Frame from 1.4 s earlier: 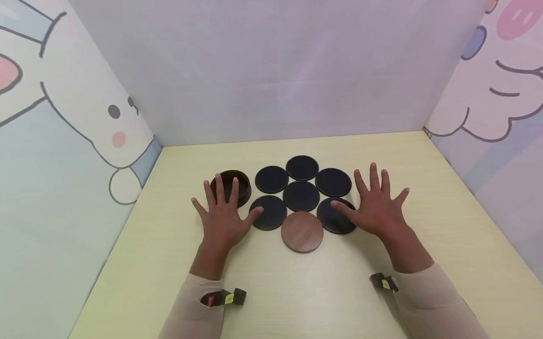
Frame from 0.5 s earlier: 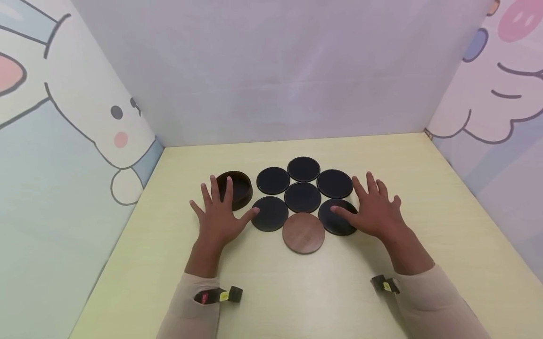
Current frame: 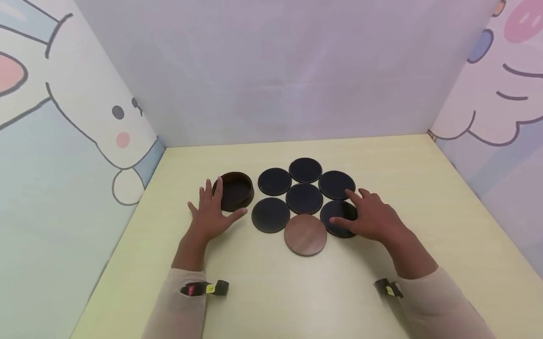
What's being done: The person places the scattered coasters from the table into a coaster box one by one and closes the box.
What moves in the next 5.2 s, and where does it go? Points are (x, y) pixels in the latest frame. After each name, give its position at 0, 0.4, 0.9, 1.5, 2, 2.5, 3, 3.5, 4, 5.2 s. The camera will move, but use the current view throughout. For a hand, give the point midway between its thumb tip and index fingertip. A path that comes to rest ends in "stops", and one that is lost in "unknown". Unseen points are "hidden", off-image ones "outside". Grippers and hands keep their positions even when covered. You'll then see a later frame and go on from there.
black round coaster: (339, 218) (339, 218) (339, 218) (340, 219) (340, 219) (342, 220) (342, 220) (344, 214) (343, 204) (308, 177)
left hand: (230, 194) (219, 196) stops
right hand: (343, 207) (340, 219) (339, 228) (337, 227) (338, 227) (340, 227) (340, 226) (343, 218) (342, 206) (306, 179)

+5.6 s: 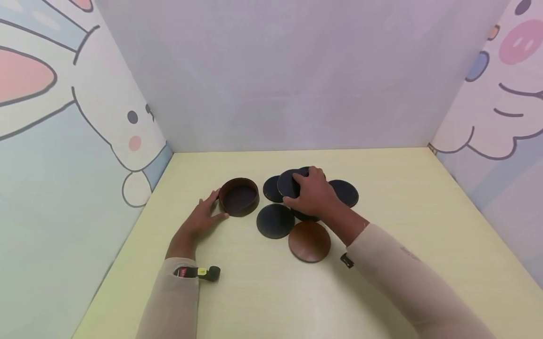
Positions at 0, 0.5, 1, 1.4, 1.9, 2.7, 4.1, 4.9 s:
black round coaster: (294, 185) (269, 183) (248, 182) (235, 189) (232, 192) (237, 193) (242, 200) (242, 200)
right hand: (290, 187) (263, 186) (242, 185) (230, 191) (225, 194) (231, 194) (238, 185) (299, 155)

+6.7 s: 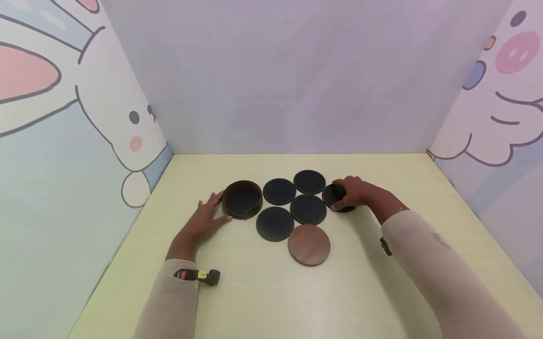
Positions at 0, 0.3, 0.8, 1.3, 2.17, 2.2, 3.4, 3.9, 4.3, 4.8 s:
black round coaster: (339, 198) (340, 197) (343, 197) (344, 196) (342, 193) (342, 193) (314, 183) (297, 183) (283, 184) (268, 187)
right hand: (336, 197) (337, 199) (340, 199) (340, 197) (338, 194) (338, 194) (311, 185) (292, 185) (277, 187) (260, 190)

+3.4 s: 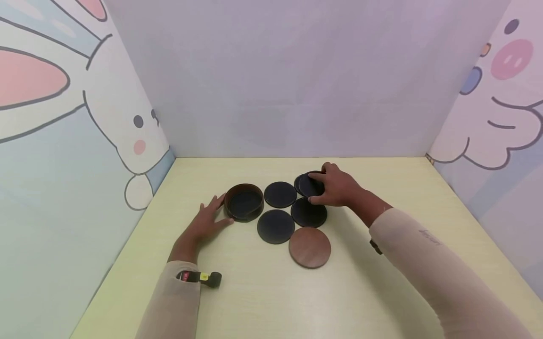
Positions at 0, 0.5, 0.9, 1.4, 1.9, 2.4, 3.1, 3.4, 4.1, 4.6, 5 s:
black round coaster: (314, 186) (297, 185) (284, 187) (269, 190) (255, 193) (246, 197) (242, 199) stops
right hand: (311, 188) (293, 187) (278, 189) (262, 193) (247, 196) (239, 200) (234, 203) (234, 202) (239, 198) (248, 188) (267, 178)

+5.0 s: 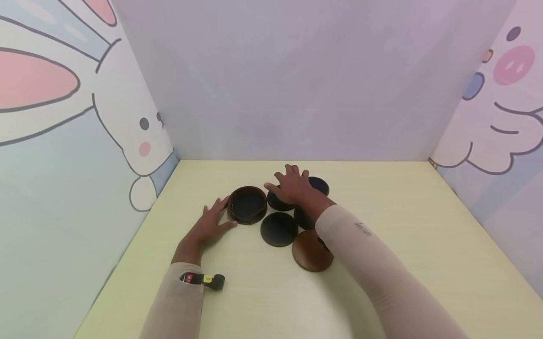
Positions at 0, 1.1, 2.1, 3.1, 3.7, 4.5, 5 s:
black round coaster: (314, 188) (314, 188) (313, 188) (313, 187) (315, 184) (306, 179) (296, 180)
right hand: (271, 180) (306, 178) (302, 192) (304, 187) (308, 182) (299, 179) (288, 182)

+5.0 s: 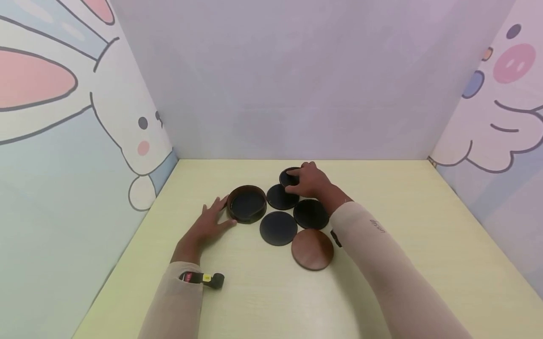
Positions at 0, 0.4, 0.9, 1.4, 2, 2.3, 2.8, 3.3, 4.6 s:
black round coaster: (295, 179) (281, 183) (270, 187) (261, 192) (251, 198) (246, 198) (245, 201) stops
right hand: (287, 181) (273, 186) (262, 191) (252, 196) (242, 201) (239, 201) (238, 203) (236, 203) (261, 189)

